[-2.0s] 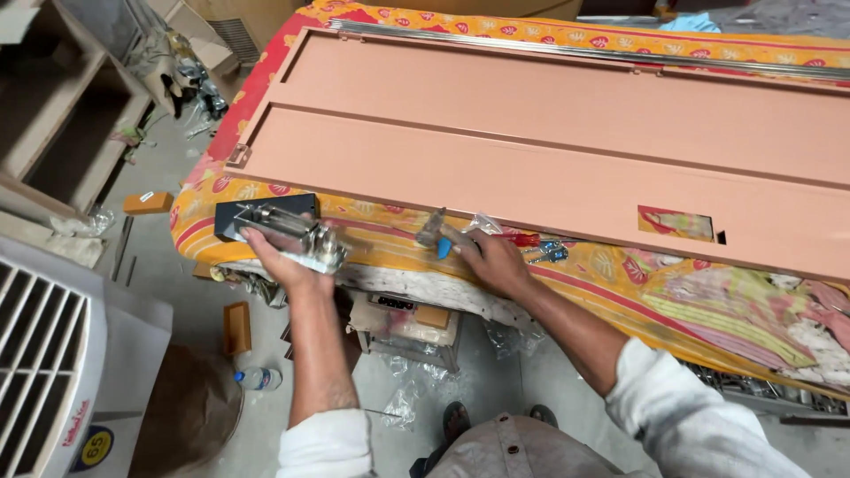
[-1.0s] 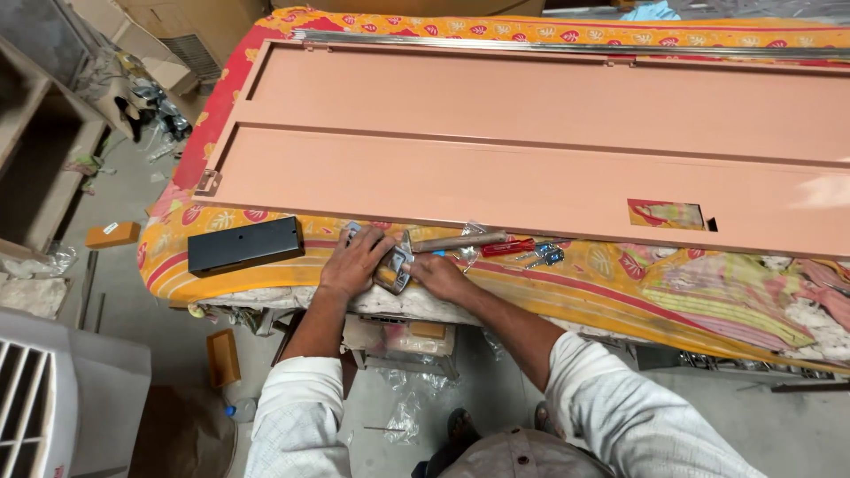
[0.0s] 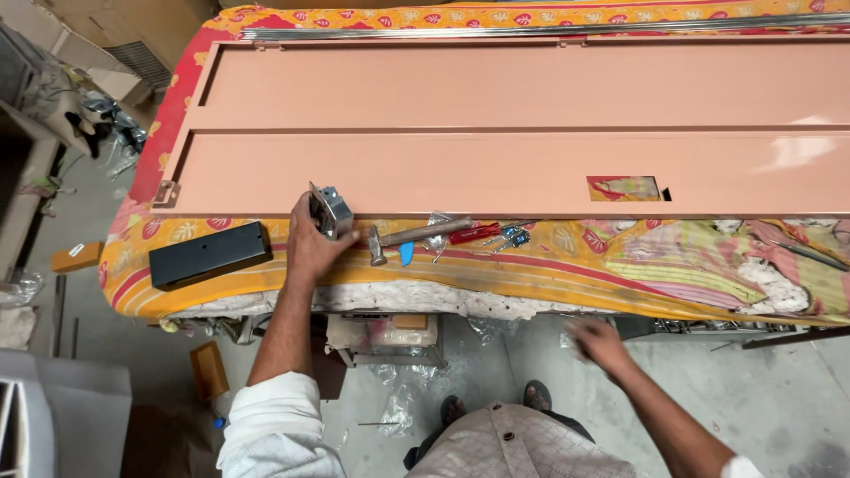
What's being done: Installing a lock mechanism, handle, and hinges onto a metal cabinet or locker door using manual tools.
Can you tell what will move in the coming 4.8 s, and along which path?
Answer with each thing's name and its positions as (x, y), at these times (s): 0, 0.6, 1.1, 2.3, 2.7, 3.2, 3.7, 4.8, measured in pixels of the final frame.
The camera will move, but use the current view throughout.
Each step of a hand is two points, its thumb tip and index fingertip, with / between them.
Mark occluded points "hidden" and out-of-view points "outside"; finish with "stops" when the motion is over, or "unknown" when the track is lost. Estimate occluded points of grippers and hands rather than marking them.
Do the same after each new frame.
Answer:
chrome lock frame: (329, 212) (300, 231) (338, 209) (432, 154) (424, 151) (391, 162) (358, 179) (339, 196)
chrome handle insert: hidden (272, 216) (320, 186) (499, 76) (519, 65) (546, 137) (622, 175) (622, 175)
red-handled screwdriver: (457, 236) (457, 236) (457, 236) (457, 236) (457, 236) (457, 236) (457, 236) (535, 131)
left hand: (356, 237)/(307, 192) (291, 226)/(310, 210) (296, 189)/(329, 172) (412, 117)/(431, 124) (393, 129)/(423, 120) (333, 151)/(397, 128) (297, 185)/(346, 144) (268, 214)/(309, 157)
right hand: (573, 326)/(571, 331) (321, 227)/(321, 210) (341, 184)/(348, 185) (455, 124)/(451, 131) (483, 97)/(476, 100) (507, 202)/(502, 197) (507, 239)/(507, 233) (549, 163)/(566, 146)

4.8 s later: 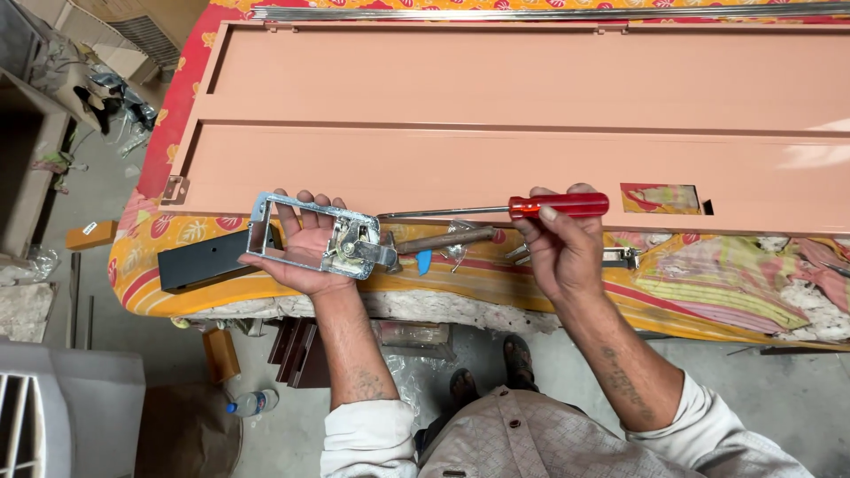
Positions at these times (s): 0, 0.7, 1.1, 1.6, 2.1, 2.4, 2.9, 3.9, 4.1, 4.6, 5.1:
pink metal cabinet door: (631, 134) (631, 134) (631, 134) (631, 134) (631, 134) (631, 134) (631, 134) (631, 134) (631, 134) (747, 130) (772, 19)
chrome lock frame: (316, 236) (315, 237) (300, 234) (298, 230) (305, 225) (281, 235) (246, 283) (620, 232) (718, 261) (832, 339) outside
red-handled screwdriver: (515, 207) (495, 216) (451, 183) (464, 208) (448, 210) (453, 216) (484, 215) hidden hidden hidden hidden
left hand: (238, 261)/(283, 196) (232, 266)/(277, 196) (218, 251)/(273, 189) (221, 249)/(270, 187) (261, 221)/(300, 169) (241, 228)/(271, 188) (184, 282)/(220, 245) (570, 169)/(568, 158) (622, 233)/(611, 211) (609, 247)/(575, 233) (662, 9)/outside
right hand: (544, 212)/(565, 192) (526, 217)/(542, 198) (482, 181)/(501, 148) (496, 201)/(502, 192) (480, 194)/(473, 198) (483, 203)/(477, 204) (513, 203)/(520, 198) (678, 249)/(590, 213) (780, 266)/(699, 242) outside/(804, 305) outside

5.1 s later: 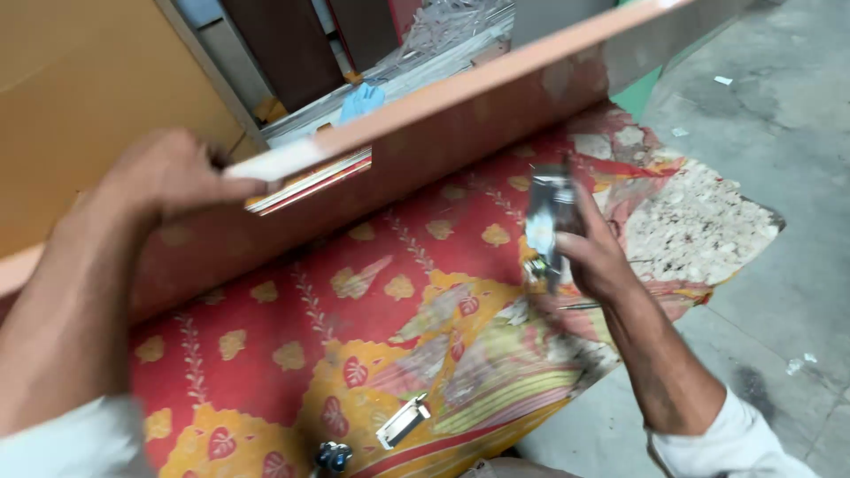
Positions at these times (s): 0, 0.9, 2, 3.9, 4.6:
pink metal cabinet door: (319, 186) (322, 143) (308, 143) (300, 122) (313, 125)
chrome lock frame: (550, 226) (384, 67) (338, 45) outside outside
left hand: (263, 198)/(226, 191) (255, 28)/(225, 37) (265, 64)/outside (225, 3)/outside (221, 39)/outside
right hand: (561, 240)/(559, 174) (370, 26)/(409, 50) (353, 22)/(378, 6) outside outside

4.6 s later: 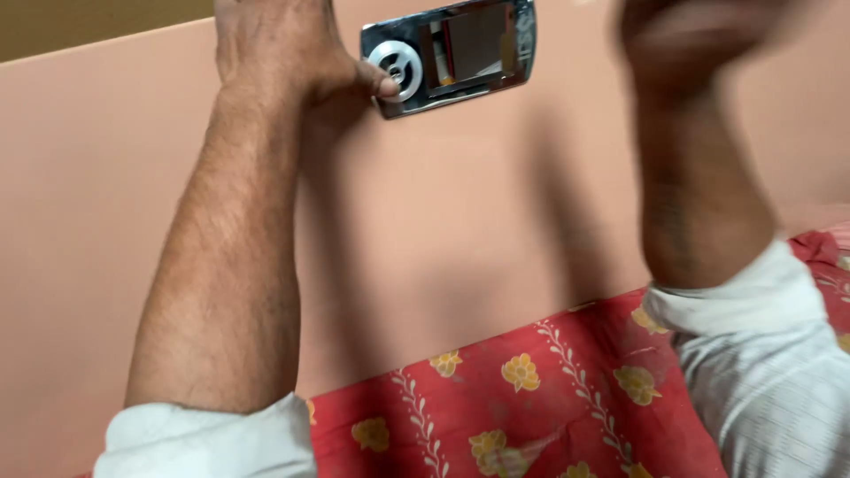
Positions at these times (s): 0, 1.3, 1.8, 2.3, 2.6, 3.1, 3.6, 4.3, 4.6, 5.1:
pink metal cabinet door: (445, 206) (498, 277) (505, 396) (473, 395) (459, 373) (452, 376) (439, 389) stops
chrome lock frame: (449, 56) (492, 463) stops
chrome handle insert: outside outside outside outside outside outside outside outside outside (495, 442)
left hand: (391, 121)/(324, 15) (279, 355)/(220, 345) outside outside outside outside outside outside outside outside

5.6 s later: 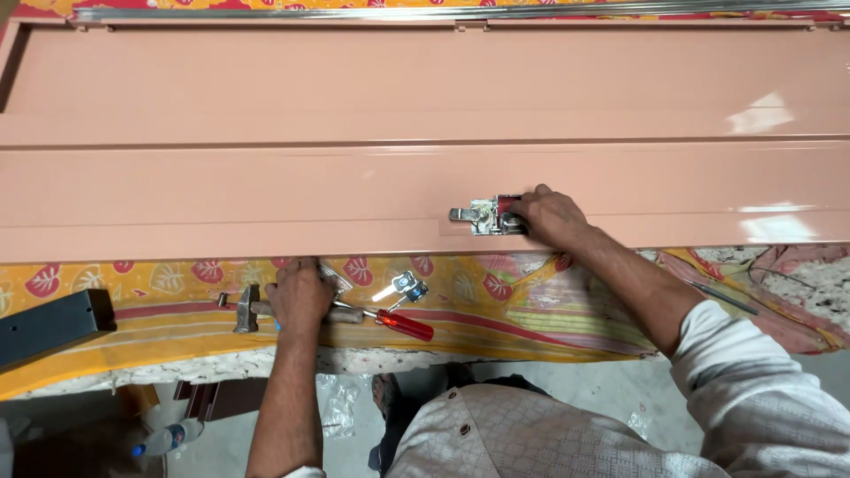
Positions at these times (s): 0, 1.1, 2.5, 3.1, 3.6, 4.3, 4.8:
chrome handle insert: (515, 220) (533, 217) (485, 266) stops
hammer: (286, 311) (286, 311) (286, 311) (286, 311) hidden hidden (267, 330)
small clear plastic hardware bag: (332, 278) (340, 287) (308, 194) (257, 273) hidden hidden hidden
bunch of metal screws: hidden hidden (177, 312) (230, 298) (206, 353) (220, 357) (200, 341)
left hand: (329, 279)/(313, 264) (515, 257)/(506, 226) (196, 290)/(195, 297) (201, 286)/(201, 287) (194, 350)/(213, 357) (236, 344)/(222, 335) (190, 335)/(195, 335)
right hand: (523, 221)/(516, 212) (538, 242)/(534, 228) (295, 202)/(302, 200) (267, 282)/(255, 272) (233, 313)/(230, 300) (234, 301)/(230, 294) (316, 321)/(310, 308)

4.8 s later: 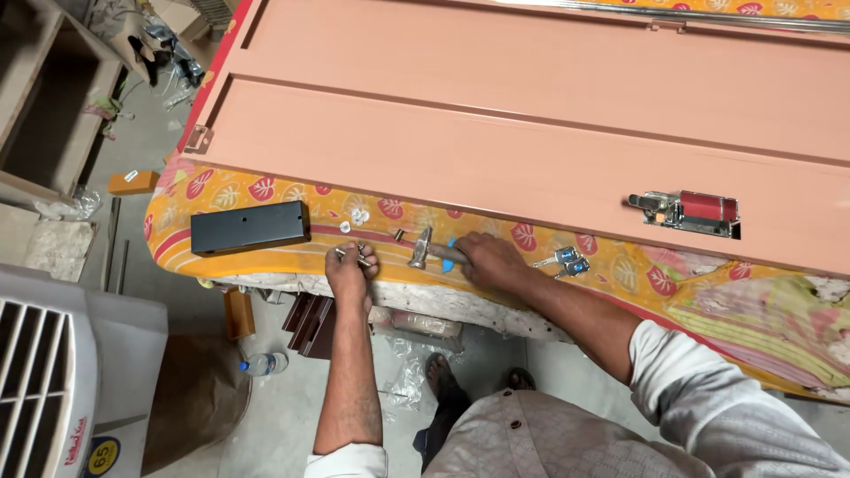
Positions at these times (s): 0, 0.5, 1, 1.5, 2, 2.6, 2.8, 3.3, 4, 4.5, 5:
blue T-handle tool: (449, 256) (449, 258) (507, 246) (518, 253) (523, 263) (511, 273) (501, 288) (486, 262) (481, 274) (487, 257) (480, 273)
bunch of metal screws: (356, 255) (365, 262) (408, 253) (421, 252) (419, 250) (419, 242) (410, 239) (405, 244) (404, 242) (390, 242) (381, 236)
left hand: (351, 247)/(353, 249) (356, 256)/(361, 252) (396, 240)/(408, 236) (407, 233)/(425, 229) (412, 230)/(423, 225) (410, 229)/(414, 219) (402, 226)/(413, 218) (389, 219)/(403, 218) (388, 220)/(401, 219) (377, 216)/(397, 217) (384, 227)/(387, 219)
right hand: (461, 264)/(458, 251) (459, 264)/(446, 255) (499, 246)/(493, 230) (509, 247)/(500, 233) (508, 258)/(501, 244) (499, 257)/(488, 255) (486, 269)/(471, 264) (490, 240)/(480, 241) (474, 265)/(463, 257) (467, 257)/(455, 248) (464, 260)/(447, 254)

